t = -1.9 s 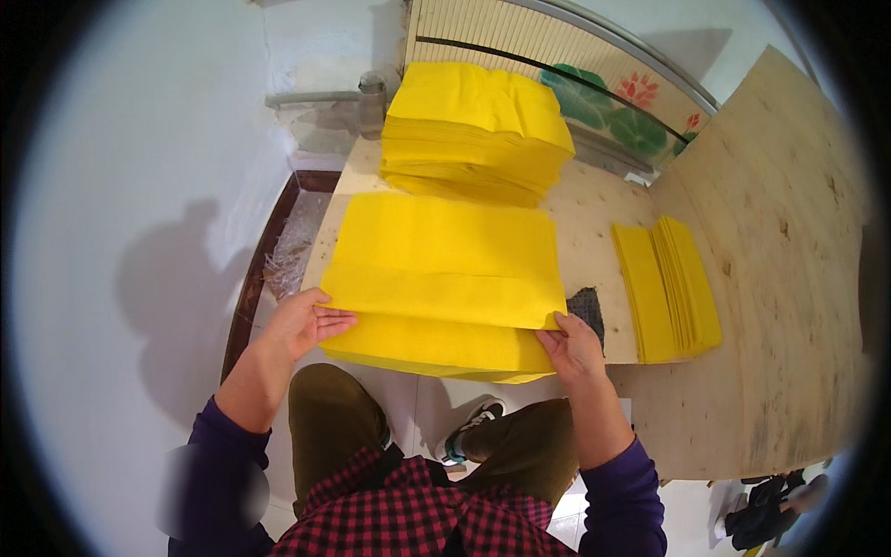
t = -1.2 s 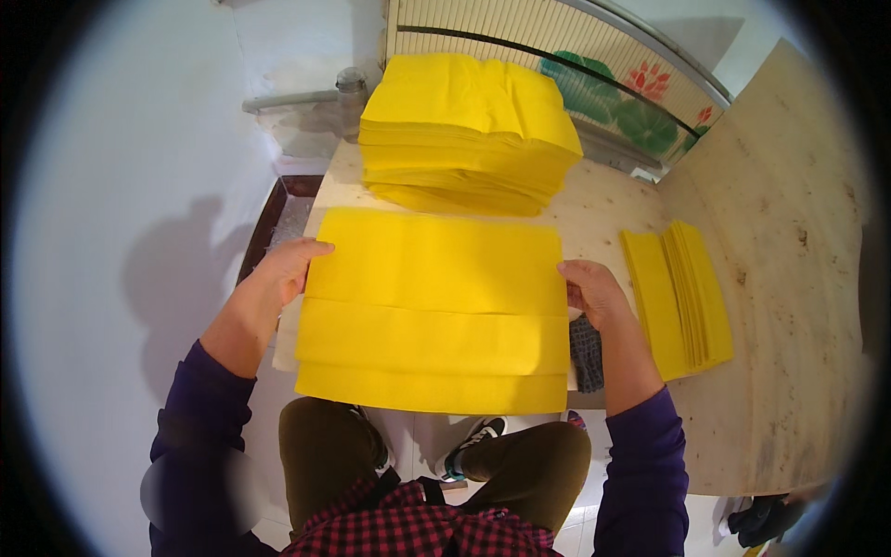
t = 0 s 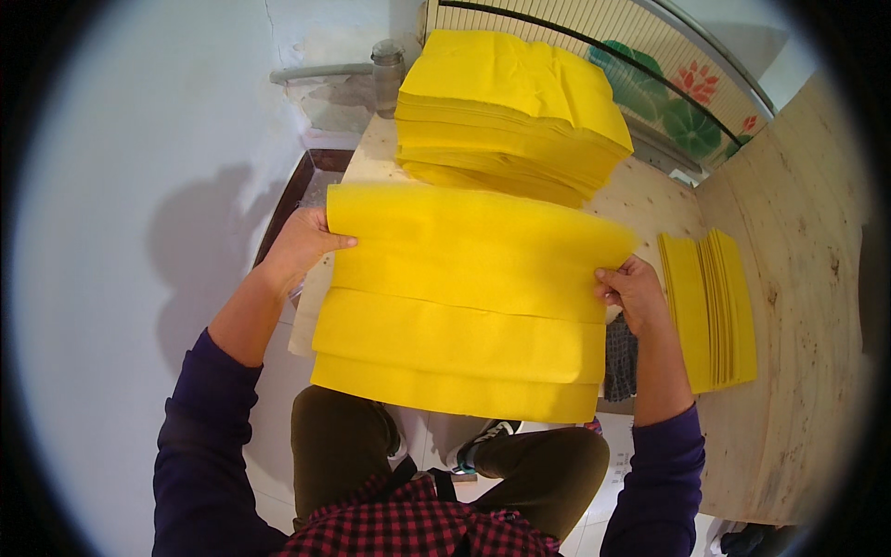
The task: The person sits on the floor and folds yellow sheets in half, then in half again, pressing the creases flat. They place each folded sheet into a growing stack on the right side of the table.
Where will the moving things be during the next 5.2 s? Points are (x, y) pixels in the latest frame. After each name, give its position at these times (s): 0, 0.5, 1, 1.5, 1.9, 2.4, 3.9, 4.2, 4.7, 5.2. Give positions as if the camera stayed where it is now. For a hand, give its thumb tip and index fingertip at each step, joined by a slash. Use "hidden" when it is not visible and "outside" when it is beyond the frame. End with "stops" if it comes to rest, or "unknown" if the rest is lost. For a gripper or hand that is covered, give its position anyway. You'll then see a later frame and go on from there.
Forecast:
folded bunch of yellow sheets: (468, 278) (467, 296) (469, 312) (473, 318) stops
left hand: (356, 238)/(363, 224) (344, 261)/(347, 250) (326, 277)/(339, 277) (470, 283)/(471, 249) (471, 327)/(473, 285) (465, 327)/(464, 277) (422, 305)/(385, 255) (419, 304)/(383, 254) (416, 304)/(377, 256) (505, 313)/(480, 257)
right hand: (597, 268)/(596, 262) (601, 286)/(598, 279) (596, 305)/(599, 305) (594, 304)/(597, 305) (596, 308)/(595, 310) (607, 319)/(595, 315) (540, 315)/(587, 285) (436, 289)/(487, 243) (529, 309)/(576, 276) (534, 307)/(581, 276)

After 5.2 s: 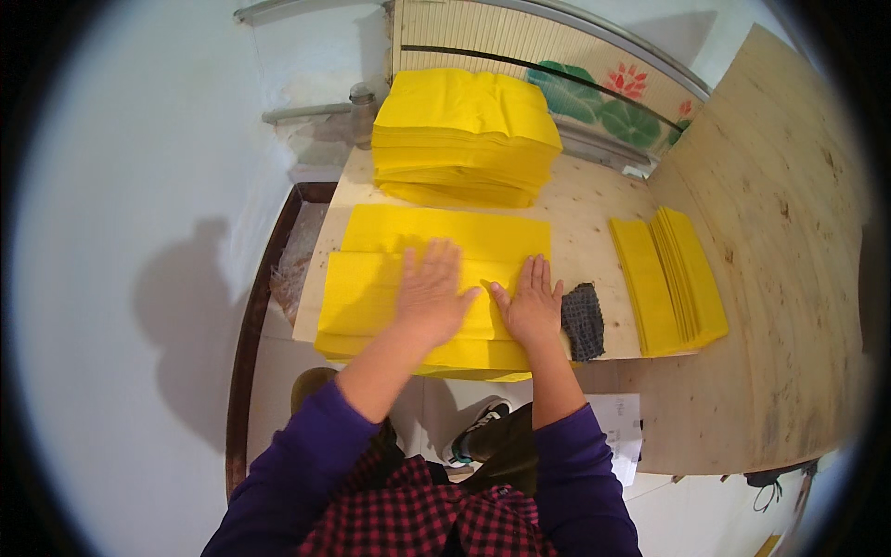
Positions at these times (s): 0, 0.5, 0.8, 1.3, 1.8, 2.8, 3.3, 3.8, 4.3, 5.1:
folded bunch of yellow sheets: (445, 299) (443, 300) (440, 298) (446, 298) (435, 299) (517, 188) (747, 245) (739, 256) (708, 240) (644, 271)
dark gray knitted cloth: (582, 322) (582, 322) (582, 322) (582, 322) (582, 322) (582, 322) (593, 312) (577, 321) (613, 327) (613, 327)
right hand: (495, 285)/(534, 258) (493, 286)/(532, 258) (491, 280)/(531, 253) (511, 290)/(543, 262) (461, 272)/(464, 257) (592, 237)/(585, 219) (752, 293)/(755, 277) (737, 297)/(740, 286) (697, 290)/(702, 280) (663, 279)/(659, 275)

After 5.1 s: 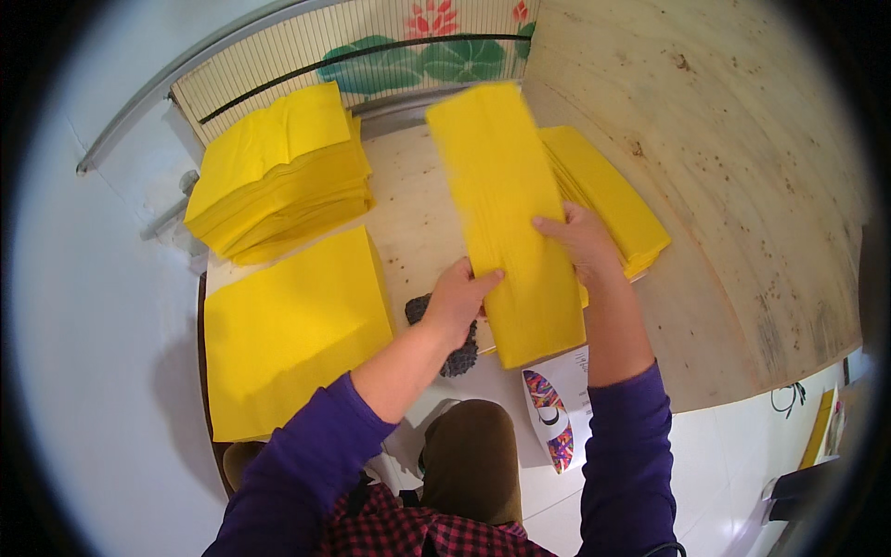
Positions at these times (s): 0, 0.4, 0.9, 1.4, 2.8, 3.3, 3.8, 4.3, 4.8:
folded bunch of yellow sheets: (508, 223) (501, 295) (504, 301) (510, 302) (446, 277) (473, 258) (510, 242) (536, 225) (542, 233)
left hand: (500, 275)/(505, 270) (502, 325)/(506, 317) (497, 327)/(498, 318) (496, 305)/(507, 300) (374, 263)/(414, 244) (398, 231)/(439, 218) (449, 208)/(480, 199) (503, 190)/(522, 190) (513, 197)/(524, 200)
right hand: (536, 223)/(534, 217) (533, 305)/(530, 302) (575, 358)/(563, 356) (581, 358)/(569, 353) (621, 306)/(627, 298) (596, 281)/(604, 273) (589, 293)/(591, 285) (588, 302)/(589, 285) (590, 306)/(591, 296)

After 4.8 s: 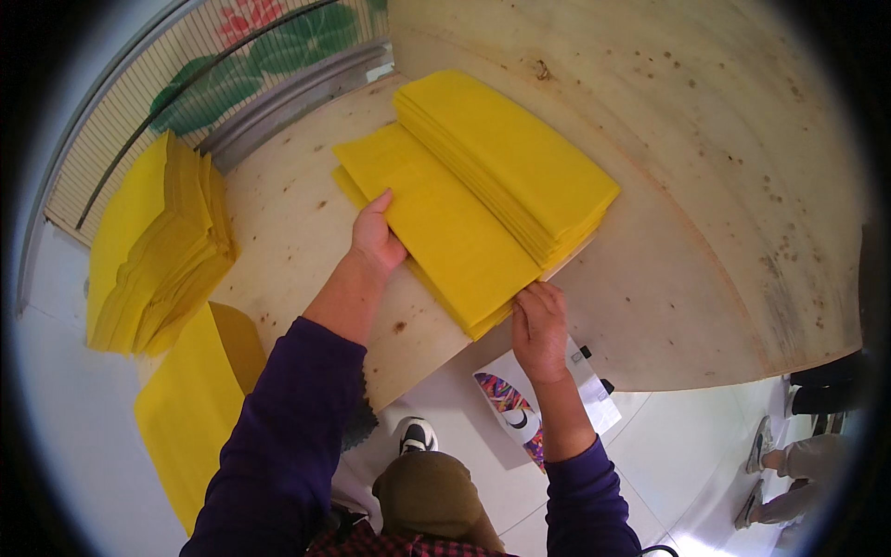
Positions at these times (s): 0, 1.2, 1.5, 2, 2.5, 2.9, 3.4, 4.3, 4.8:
folded bunch of yellow sheets: (434, 223) (432, 228) (418, 214) (423, 230) (419, 214) (427, 208) stops
left hand: (389, 186)/(409, 183) (370, 207)/(334, 200) (320, 174)/(293, 155) (139, 436)/(118, 396) (171, 532)/(153, 514) (189, 534)/(171, 518) (207, 539)/(197, 527) (220, 536)/(210, 526) (220, 534)/(210, 525)
right hand: (521, 304)/(518, 292) (527, 314)/(526, 293) (453, 268)/(468, 229) (487, 344)/(507, 313) (433, 279)/(438, 261) (444, 269)/(450, 260) (447, 263)/(453, 261) (459, 265)/(463, 264) (451, 271)/(459, 264)

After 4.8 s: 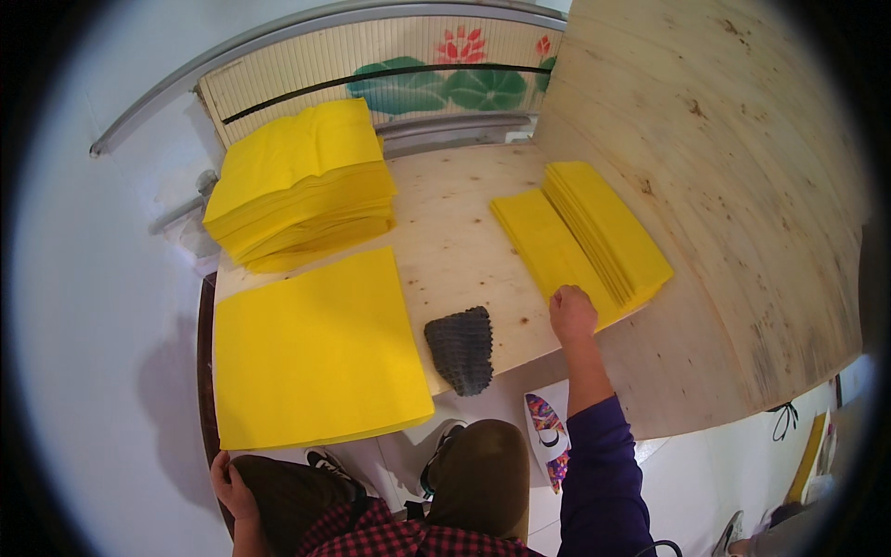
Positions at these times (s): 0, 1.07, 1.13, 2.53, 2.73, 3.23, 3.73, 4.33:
left hand: (228, 465)/(223, 452) (232, 466)/(225, 452) (233, 468)/(225, 453) (244, 345)/(246, 336) (241, 358)/(243, 346) (241, 362)/(245, 351) (235, 360)/(240, 348) (233, 348)/(237, 332)
right hand: (555, 299)/(560, 296) (600, 318)/(611, 310) (595, 320)/(609, 310) (396, 308)/(400, 289) (391, 315)/(394, 295) (393, 321)/(396, 304) (400, 319)/(404, 301) (400, 301)/(402, 282)

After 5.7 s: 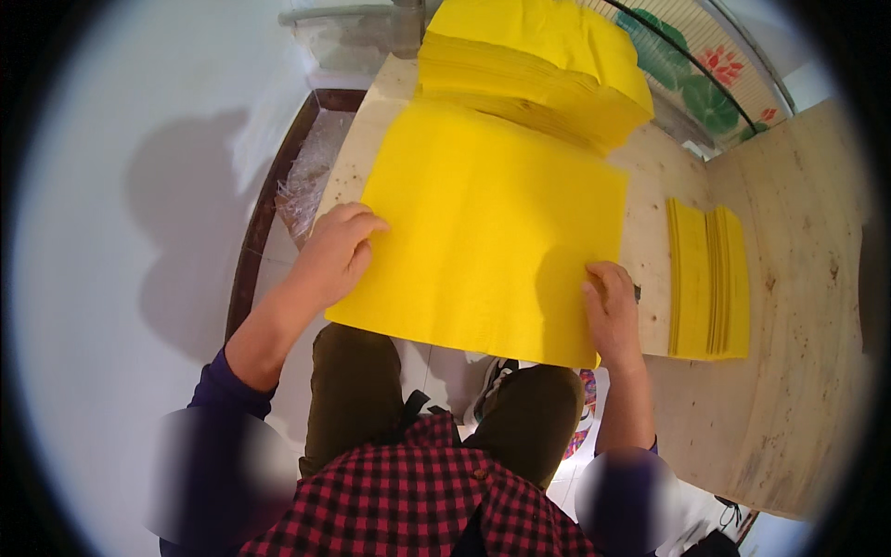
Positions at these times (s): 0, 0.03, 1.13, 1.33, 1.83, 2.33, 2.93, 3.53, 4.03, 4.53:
flat stack of yellow sheets: (484, 234) (485, 234) (484, 233) (492, 233) (488, 233) (493, 235) (502, 239) (504, 241) stops
left hand: (365, 241)/(382, 226) (366, 238)/(382, 222) (352, 276)/(359, 254) (347, 267)/(356, 251) (344, 265)/(354, 256) (341, 276)/(351, 266) (349, 227)/(345, 203) (360, 237)/(349, 199) (465, 276)/(487, 238) (560, 306)/(583, 285)
right hand: (596, 276)/(600, 258) (595, 274)/(600, 257) (579, 336)/(587, 314) (580, 330)/(586, 311) (587, 323)/(590, 313) (614, 320)/(616, 313) (624, 325)/(615, 302) (621, 336)/(610, 314) (603, 361)/(606, 341) (584, 327)/(590, 305)

